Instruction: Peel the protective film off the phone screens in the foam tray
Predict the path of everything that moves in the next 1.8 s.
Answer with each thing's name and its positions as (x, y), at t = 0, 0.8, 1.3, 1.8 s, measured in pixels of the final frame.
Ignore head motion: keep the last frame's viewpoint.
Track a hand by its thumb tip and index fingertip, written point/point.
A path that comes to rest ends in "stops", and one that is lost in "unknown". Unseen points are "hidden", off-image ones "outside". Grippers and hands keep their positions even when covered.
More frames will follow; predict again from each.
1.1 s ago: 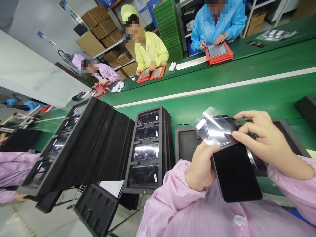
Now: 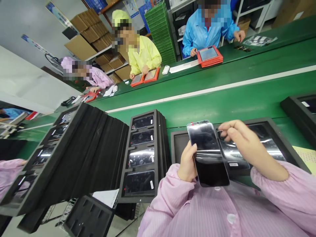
pair of blue-edged smartphones: (207, 153) (205, 161) (215, 167) (216, 158)
left hand: (200, 144)/(201, 142) (204, 160)/(202, 148) (215, 168)/(213, 153) (211, 147)/(213, 140)
right hand: (217, 133)/(219, 135) (212, 132)/(213, 134) (234, 188)/(228, 192) (221, 145)/(223, 147)

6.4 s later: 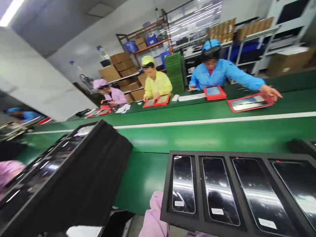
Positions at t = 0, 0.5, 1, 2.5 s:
clear-backed smartphone: hidden (184, 183) (176, 183) (187, 183)
clear-backed smartphone: hidden (314, 203) outside outside

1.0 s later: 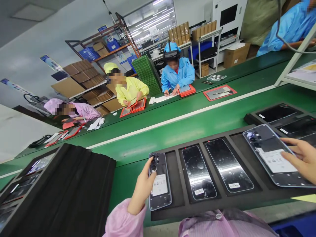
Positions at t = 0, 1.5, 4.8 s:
clear-backed smartphone: (159, 181) (169, 176) (169, 176)
clear-backed smartphone: (277, 156) (259, 156) (259, 156)
left hand: (154, 172)/(154, 158) (212, 186)/(210, 170) (179, 182)/(176, 174)

